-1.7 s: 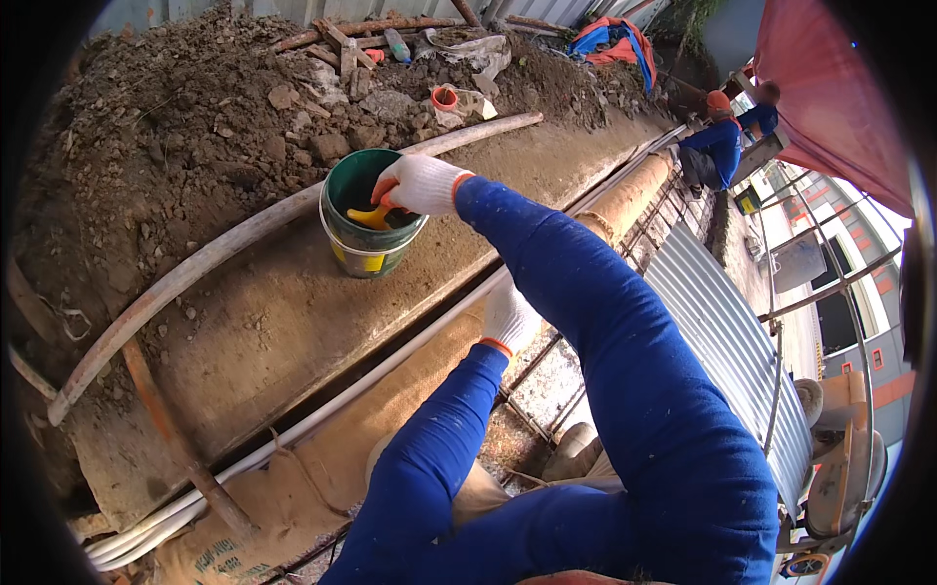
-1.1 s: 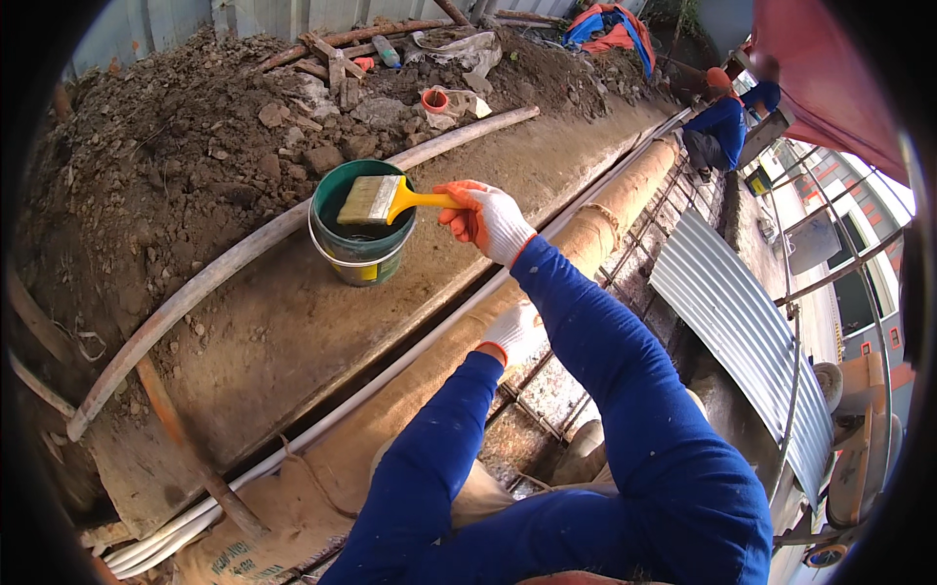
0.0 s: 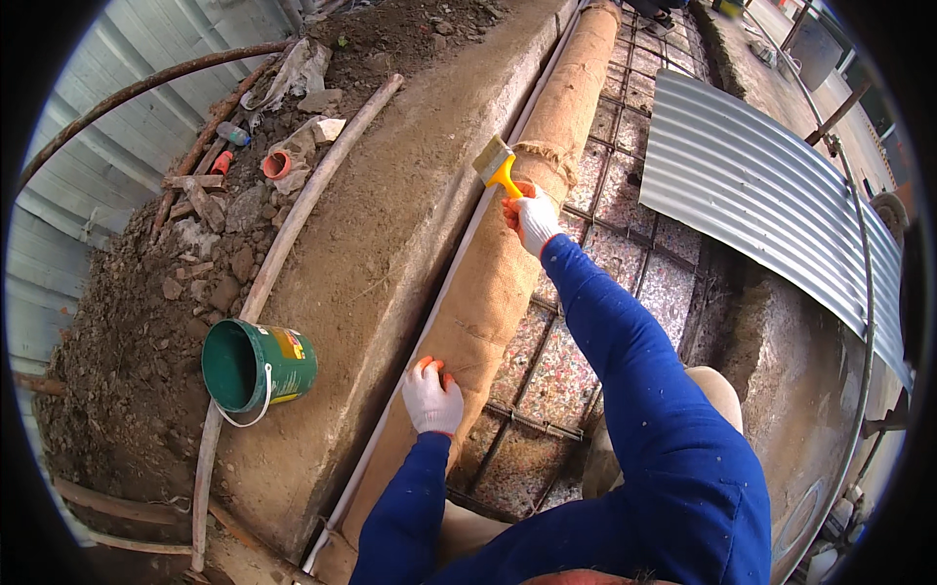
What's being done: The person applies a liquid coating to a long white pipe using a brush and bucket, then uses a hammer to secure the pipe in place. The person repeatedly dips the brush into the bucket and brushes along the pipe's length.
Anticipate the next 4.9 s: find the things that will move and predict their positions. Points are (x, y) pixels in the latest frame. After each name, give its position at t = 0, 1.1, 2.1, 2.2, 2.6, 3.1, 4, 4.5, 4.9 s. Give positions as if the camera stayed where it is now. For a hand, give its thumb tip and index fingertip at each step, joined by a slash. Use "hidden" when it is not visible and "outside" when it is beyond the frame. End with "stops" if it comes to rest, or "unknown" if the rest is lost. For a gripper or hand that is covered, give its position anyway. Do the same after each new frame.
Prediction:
yellow-handled paintbrush: (501, 173) (453, 220) (496, 181) (498, 162) (427, 281) (472, 199) (407, 319) (542, 280) (536, 301)
left hand: (446, 378)/(439, 366) (441, 388)/(433, 376) (446, 386)/(439, 373) (447, 385)/(439, 373) (441, 391)/(433, 379) (450, 379)/(442, 368) (446, 372)/(435, 362) (241, 436)/(244, 423) (218, 374)/(226, 367)
right hand: (508, 201)/(509, 183) (468, 243)/(458, 227) (509, 189)/(504, 182) (502, 166)/(497, 172) (438, 287)/(430, 289) (483, 216)/(480, 197) (425, 334)/(417, 314) (571, 315)/(555, 280) (563, 334)/(544, 300)

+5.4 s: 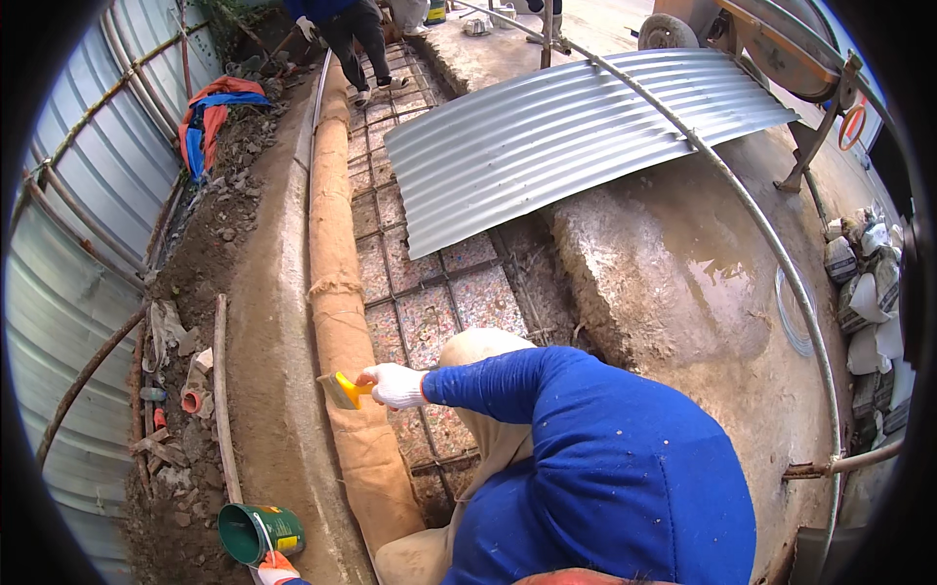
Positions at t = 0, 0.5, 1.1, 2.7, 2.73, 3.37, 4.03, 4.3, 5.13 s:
yellow-handled paintbrush: (350, 390) (316, 379) (349, 457) (261, 200) (259, 195) (289, 146) (270, 128) (259, 128) (279, 158)
green bucket with white handle: (259, 532) outside outside (250, 199) (248, 197) (277, 157) (262, 118) (252, 133) (277, 150)
left hand: (252, 552)/(253, 544) outside outside (246, 248)/(241, 241) (246, 245)/(240, 238) (268, 171)/(276, 169) (254, 150)/(254, 146) (240, 175)/(238, 169) (253, 202)/(254, 196)
right hand: (380, 397)/(359, 388) (358, 414)/(345, 382) (440, 500)/(397, 484) (280, 166)/(283, 181) (277, 164)/(281, 178) (291, 132)/(295, 143) (281, 111)/(287, 119) (273, 112)/(279, 121) (292, 147)/(294, 157)

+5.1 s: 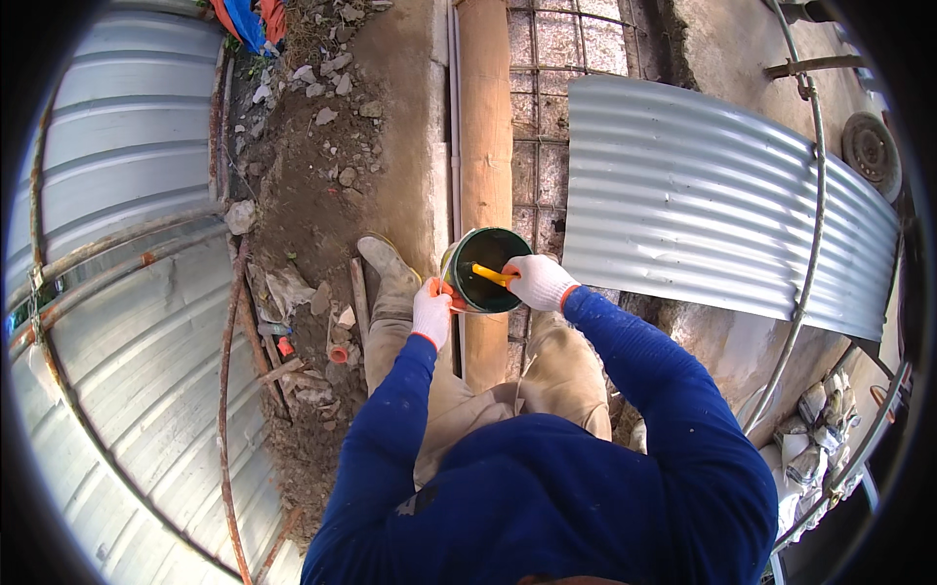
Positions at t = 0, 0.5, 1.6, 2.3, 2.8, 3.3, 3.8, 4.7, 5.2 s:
yellow-handled paintbrush: (488, 273) (479, 219) (450, 182) (452, 263) (451, 220) (447, 196) (446, 290) (452, 261) (452, 185)
green bucket with white handle: (488, 271) (399, 236) (366, 214) (366, 216) (365, 218) (373, 220) (366, 221) (364, 220) (374, 221)
left hand: (449, 301)/(446, 290) (376, 274)/(370, 264) (334, 247)/(332, 233) (334, 250)/(333, 235) (336, 249)/(335, 237) (342, 251)/(340, 239) (336, 256)/(333, 241) (332, 254)/(329, 240) (343, 255)/(339, 245)
right hand: (512, 282)/(507, 276) (508, 235)/(500, 229) (462, 189)/(464, 192) (452, 252)/(464, 264) (455, 234)/(457, 237) (451, 194)/(458, 201) (450, 302)/(452, 298) (454, 262)/(459, 265) (454, 200)/(456, 198)

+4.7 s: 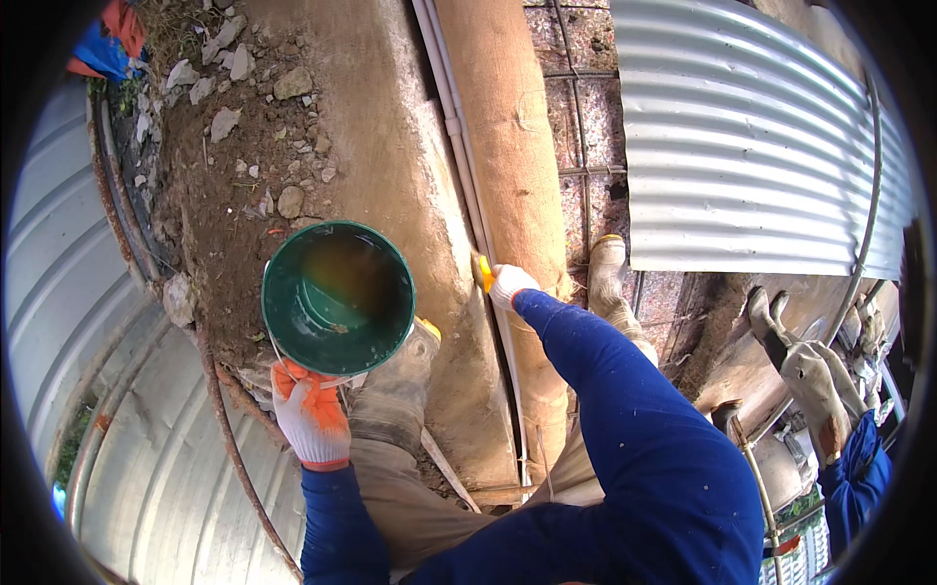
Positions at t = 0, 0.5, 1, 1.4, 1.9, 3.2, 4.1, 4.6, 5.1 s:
yellow-handled paintbrush: (483, 272) (463, 167) (537, 275) (454, 298) (360, 222) (573, 117) (416, 36) (438, 80) (428, 45)
green bucket with white handle: (338, 298) (357, 301) (403, 290) (388, 267) (299, 244) (532, 140) (244, 122) (231, 106) (226, 109)
left hand: (309, 384)/(294, 365) (328, 386)/(313, 373) (378, 359)/(363, 352) (380, 322)/(366, 319) (314, 268)/(317, 261) (462, 223)/(450, 201) (204, 206)/(189, 195) (184, 190)/(170, 179) (175, 189)/(162, 181)
right hand: (488, 275)/(493, 274) (474, 192)/(474, 186) (567, 300)/(559, 277) (581, 322)/(532, 283) (354, 231)/(370, 216) (652, 131)/(617, 117) (438, 56)/(434, 47) (465, 84)/(465, 82) (443, 62)/(442, 59)

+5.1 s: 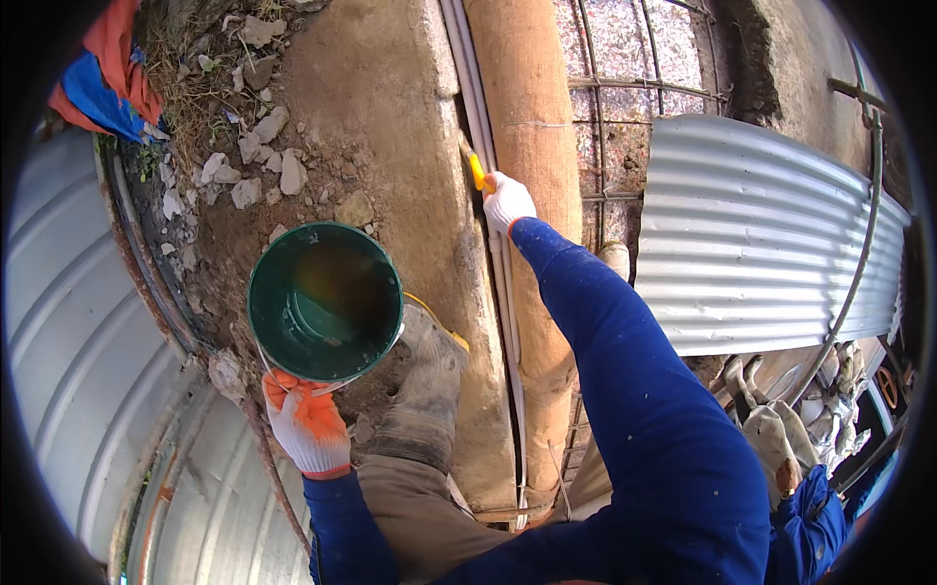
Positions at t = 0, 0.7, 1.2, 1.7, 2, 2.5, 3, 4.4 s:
yellow-handled paintbrush: (476, 170) (477, 187) (500, 209) (502, 241) (477, 199) (501, 237) (501, 288) (554, 182)
green bucket with white handle: (325, 301) (351, 297) (354, 302) (365, 297) (367, 296) (370, 299) (375, 298) (433, 286)
left hand: (300, 386)/(284, 380) (316, 387)/(302, 376) (327, 389)/(311, 380) (340, 382)/(322, 372) (337, 379)/(322, 368) (334, 380)/(322, 369) (336, 382)/(324, 371) (400, 359)/(386, 346)
right hand: (491, 193)/(488, 185) (500, 216)/(495, 199) (517, 229)/(513, 222) (523, 249)/(513, 236) (498, 232)/(493, 218) (512, 264)/(511, 254) (515, 292)/(510, 288) (586, 225)/(574, 194)

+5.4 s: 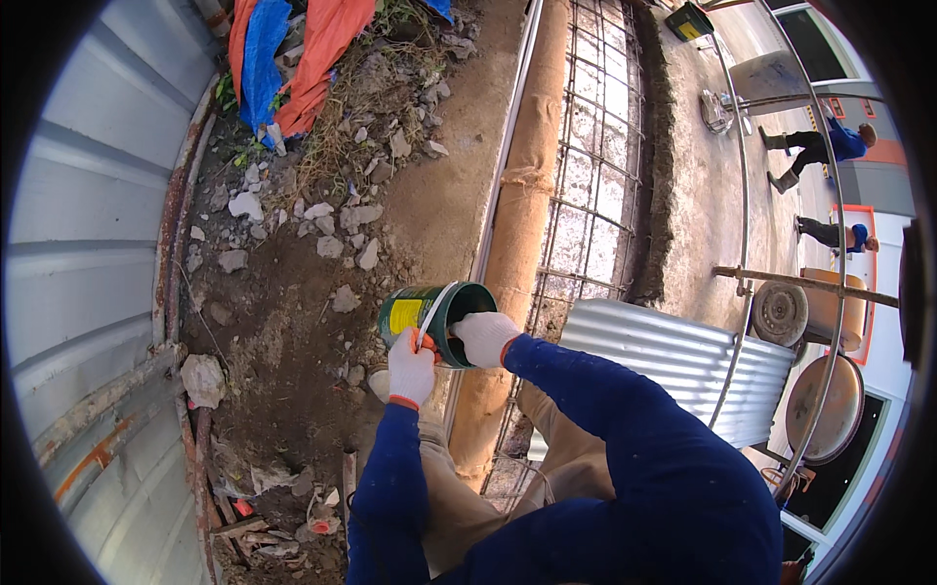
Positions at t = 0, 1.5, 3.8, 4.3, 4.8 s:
yellow-handled paintbrush: hidden (557, 219) (498, 193) (481, 290) (503, 178)
green bucket with white handle: (435, 322) (512, 222) (444, 207) stops
left hand: (425, 353)/(426, 347) (488, 252)/(485, 240) (424, 232)/(420, 221) stops
right hand: (464, 343)/(461, 339) (582, 235)/(567, 224) (508, 200)/(502, 201) (496, 301)/(490, 297) (510, 187)/(507, 182)

